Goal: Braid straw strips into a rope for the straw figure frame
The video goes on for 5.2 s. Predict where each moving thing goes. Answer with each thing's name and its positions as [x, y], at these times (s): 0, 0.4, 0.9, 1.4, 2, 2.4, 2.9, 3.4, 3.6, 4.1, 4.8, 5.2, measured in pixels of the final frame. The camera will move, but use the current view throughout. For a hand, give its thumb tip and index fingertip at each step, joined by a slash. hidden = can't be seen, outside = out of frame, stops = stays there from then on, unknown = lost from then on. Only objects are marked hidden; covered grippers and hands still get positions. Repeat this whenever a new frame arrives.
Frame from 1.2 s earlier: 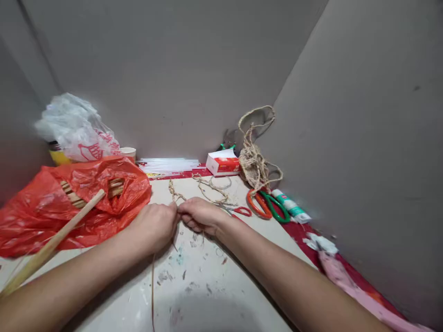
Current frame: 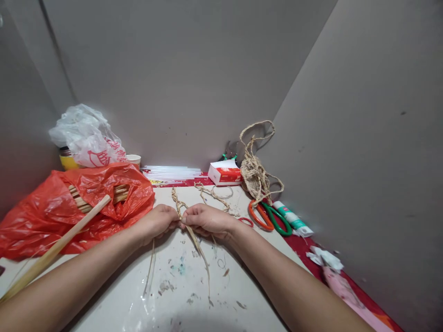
wide flat straw strip: [61, 243] [61, 243] [61, 243] [61, 243] [61, 243] [61, 243] [61, 243] [61, 243] [61, 243] [40, 264] [106, 290] [172, 288]
left hand: [180, 217]/[179, 224] [184, 221]/[176, 226] [185, 220]/[179, 227] [185, 221]/[178, 224] [185, 217]/[176, 220] [183, 223]/[176, 228] [178, 234]/[178, 237] [189, 239]/[183, 253] [179, 217]/[180, 219] [113, 200]/[103, 204] [139, 217]/[134, 208] [175, 223]/[164, 221]

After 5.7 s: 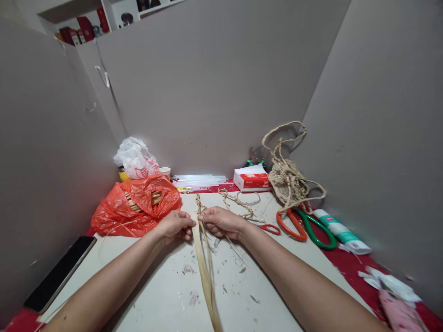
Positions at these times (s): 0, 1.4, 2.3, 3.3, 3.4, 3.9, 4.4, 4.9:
wide flat straw strip: [204, 275] [207, 276] hidden [125, 233] stops

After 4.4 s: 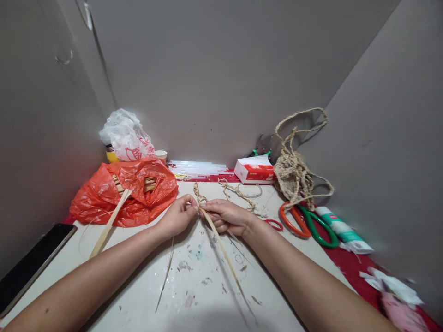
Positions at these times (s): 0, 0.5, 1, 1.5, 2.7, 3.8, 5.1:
left hand: [202, 207]/[196, 211] [199, 208]/[201, 211] [196, 211]/[197, 212] [198, 205]/[198, 213] [193, 213]/[192, 213] [200, 210]/[196, 218] [199, 213]/[197, 218]
right hand: [200, 207]/[208, 214] [202, 202]/[206, 210] [201, 206]/[213, 210] [200, 209]/[202, 214] [198, 208]/[210, 210] [196, 218]/[208, 222] unknown

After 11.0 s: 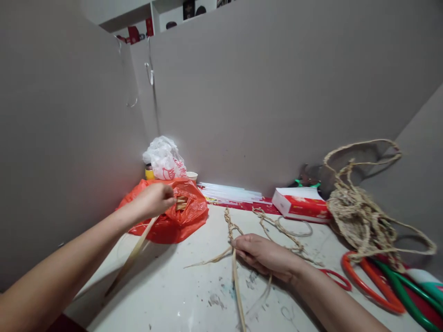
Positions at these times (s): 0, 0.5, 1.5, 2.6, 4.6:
braided straw rope with loose strands: [232, 240] [232, 238] [233, 231] [231, 230] [231, 235]
wide flat straw strip: [136, 250] [144, 251] [219, 280] [248, 299] [139, 236]
left hand: [176, 204]/[171, 210] [167, 213]/[163, 216] [231, 242]/[230, 242] [234, 249]/[227, 248] [232, 244]/[228, 246]
right hand: [230, 243]/[245, 257] [231, 242]/[244, 256] [230, 240]/[240, 257] [232, 247]/[244, 254] [231, 239]/[232, 254]

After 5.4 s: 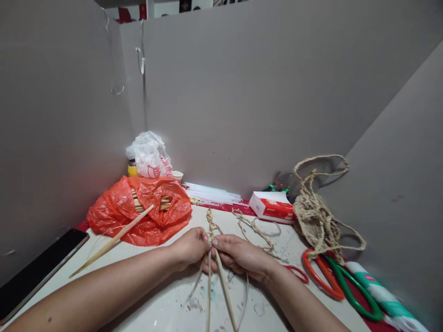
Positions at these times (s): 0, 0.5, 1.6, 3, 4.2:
left hand: [217, 242]/[210, 238] [211, 251]/[210, 247] [207, 250]/[210, 250] [210, 238]/[207, 241] [212, 243]/[207, 247]
right hand: [210, 239]/[218, 252] [211, 245]/[217, 258] [215, 239]/[221, 251] [213, 229]/[213, 244] [211, 251]/[215, 258]

